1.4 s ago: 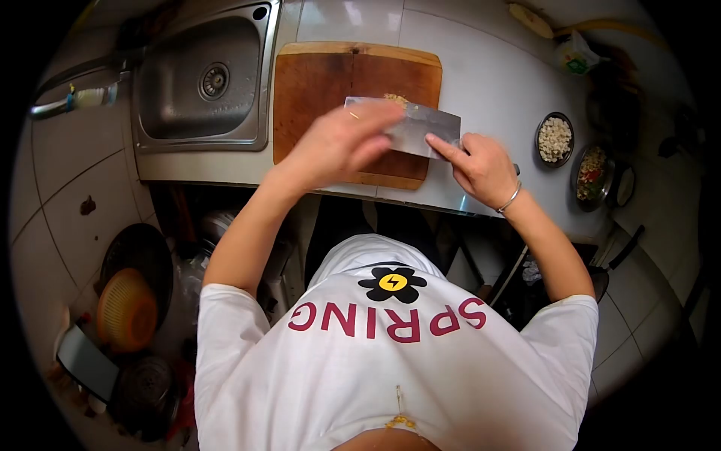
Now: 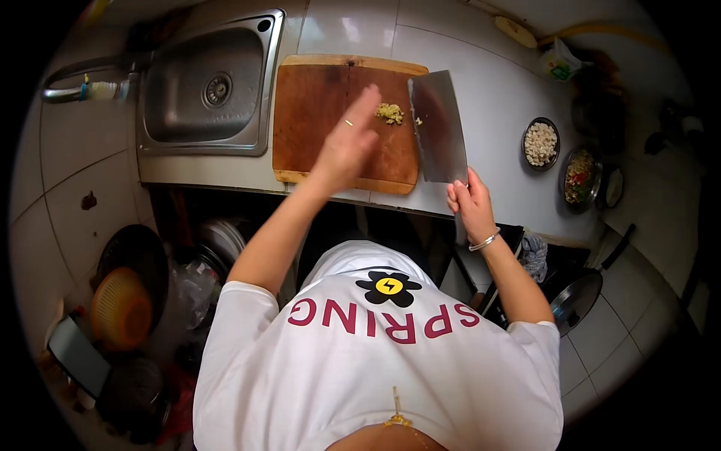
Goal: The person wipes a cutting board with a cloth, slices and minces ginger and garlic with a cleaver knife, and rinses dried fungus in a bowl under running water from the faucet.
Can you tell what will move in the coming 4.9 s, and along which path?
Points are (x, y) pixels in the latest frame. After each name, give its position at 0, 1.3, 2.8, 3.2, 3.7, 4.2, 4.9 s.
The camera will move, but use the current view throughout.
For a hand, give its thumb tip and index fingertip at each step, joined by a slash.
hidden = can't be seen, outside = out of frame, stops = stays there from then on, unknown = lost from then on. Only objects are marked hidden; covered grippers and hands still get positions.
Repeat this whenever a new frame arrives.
steel cleaver: (439, 130) (324, 160) hidden hidden hidden hidden hidden
clear plastic bag of garlic: hidden hidden (239, 356) (233, 357) (234, 346) stops
left hand: (380, 139)/(379, 97) (246, 115)/(280, 103) (289, 369)/(289, 367) (256, 365)/(257, 360) (236, 350)/(234, 345) (229, 362)/(231, 357) (224, 364)/(221, 357)
right hand: (453, 182)/(447, 170) (352, 191)/(326, 181) (288, 355)/(289, 352) (245, 357)/(238, 356) (240, 350)/(238, 347) (234, 339)/(234, 335) (234, 331)/(232, 331)

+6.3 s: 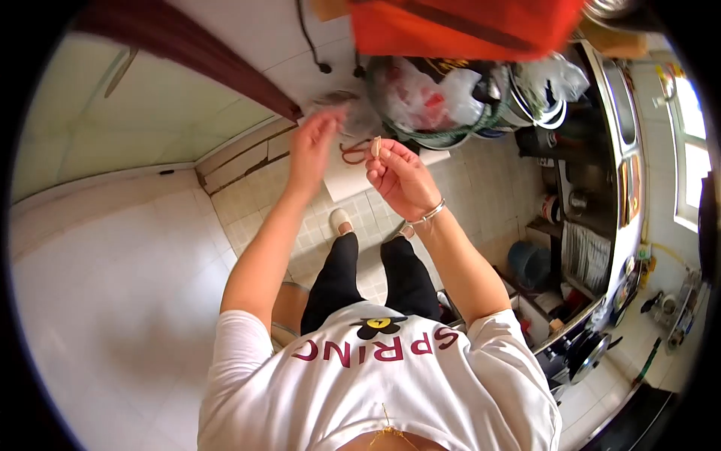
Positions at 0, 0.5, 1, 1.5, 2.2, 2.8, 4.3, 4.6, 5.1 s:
steel cleaver: hidden (633, 192) (633, 192) (635, 182) (641, 221) (637, 211) (647, 210) (647, 223) (643, 230)
garlic clove: (376, 147) (584, 242) (629, 221) (629, 189) (628, 205) (627, 205) (625, 214) stops
left hand: (340, 126)/(340, 110) (594, 253)/(595, 247) (639, 225)/(638, 222) (635, 190)/(635, 188) (631, 205)/(634, 206) (629, 203)/(633, 206) (634, 204)/(637, 203) (641, 190)/(641, 187) (670, 108)/(671, 107)
right hand: (382, 147)/(377, 148) (595, 254)/(593, 252) (628, 242)/(630, 237) (631, 205)/(633, 193) (636, 242)/(638, 238) (635, 236)/(636, 234) (642, 228)/(643, 225) (642, 239)/(643, 238) (638, 243)/(638, 244)

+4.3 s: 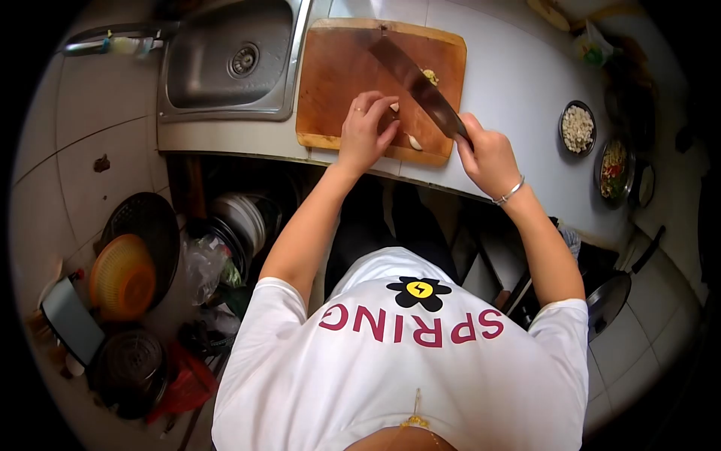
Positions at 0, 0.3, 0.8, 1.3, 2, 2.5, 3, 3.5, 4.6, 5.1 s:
steel cleaver: (421, 90) (467, 104) (485, 115) (483, 99) (432, 151) (462, 169) (450, 39) (428, 33) (433, 42) (433, 42)
garlic clove: (415, 142) (415, 142) (415, 142) (416, 145) (413, 132) (411, 123) (411, 123) (411, 123) (402, 118) (403, 114)
left hand: (394, 121)/(394, 110) (370, 72)/(366, 63) unknown
right hand: (460, 139)/(459, 125) (489, 159)/(495, 144) (489, 175)/(500, 165) (485, 193)/(495, 148) (461, 207)/(439, 182) (464, 211)/(469, 175) (472, 97)/(459, 69) (451, 84)/(442, 60) (399, 119)/(390, 110) (401, 110)/(391, 102)

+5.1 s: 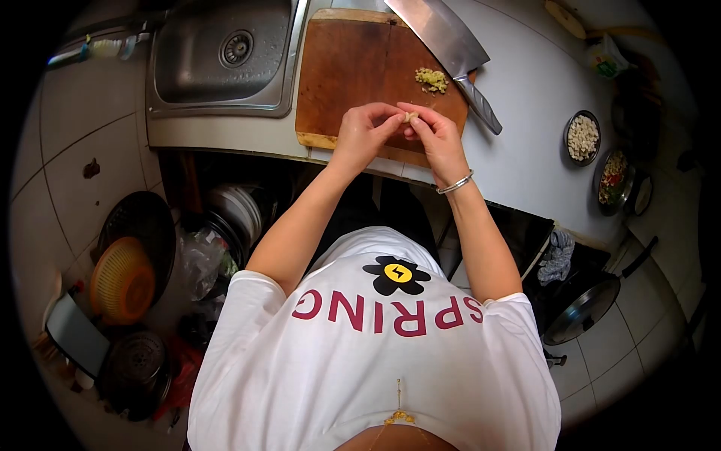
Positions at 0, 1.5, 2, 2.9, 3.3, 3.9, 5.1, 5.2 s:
left hand: (401, 117)/(401, 114) (399, 115)/(400, 116) (397, 123)/(398, 122) (396, 122)/(397, 118) (386, 118)/(387, 115) (366, 109)/(368, 106) (409, 112)/(408, 104) (400, 110)/(401, 98)
right hand: (410, 116)/(399, 106) (406, 121)/(403, 110) (406, 120)/(401, 113) (404, 125)/(405, 110) (418, 125)/(413, 111) (410, 124)/(413, 110) (506, 201)/(510, 184) (497, 156)/(501, 128)

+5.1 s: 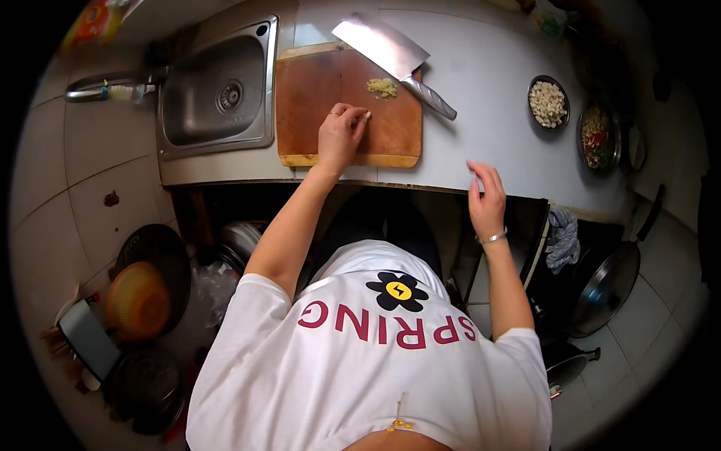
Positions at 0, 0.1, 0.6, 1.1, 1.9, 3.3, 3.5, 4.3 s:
steel cleaver: (389, 52) (389, 52) (386, 42) (406, 140) (405, 128) (366, 121) stops
garlic clove: (367, 115) (361, 114) (363, 124) (361, 125) (359, 127) (364, 126) stops
left hand: (366, 118)/(363, 112) (358, 119)/(356, 109) (358, 129)/(362, 121) (397, 126)/(386, 135) (323, 147)/(324, 145) (363, 133)/(361, 130) stops
right hand: (476, 179)/(473, 160) (451, 136)/(443, 107) (436, 112)/(415, 74) (447, 174)/(413, 156) (451, 175)/(434, 147) (428, 128)/(419, 124) (430, 130)/(418, 124) (428, 136)/(413, 126)

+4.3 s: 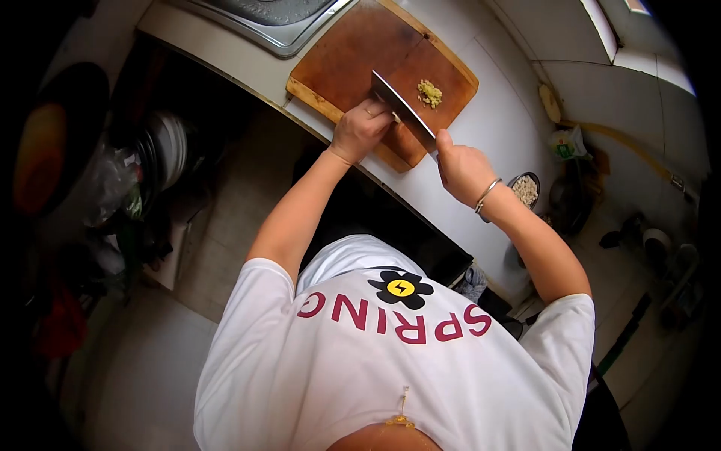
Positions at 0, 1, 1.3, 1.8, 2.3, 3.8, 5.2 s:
steel cleaver: (406, 113) (405, 122) (412, 120) (399, 134) (399, 156) (411, 122) (400, 121)
left hand: (387, 123)/(393, 118) (386, 123)/(389, 120) (381, 123)/(385, 117) (348, 91)/(354, 83) (390, 135)/(399, 123) (391, 122)/(393, 121) (384, 121)/(387, 118)
right hand: (447, 163)/(442, 147) (437, 168)/(439, 150) (442, 169)/(445, 159) (420, 188)/(424, 161) (411, 200)/(396, 176) (433, 181)/(435, 171) (415, 179)/(421, 165)

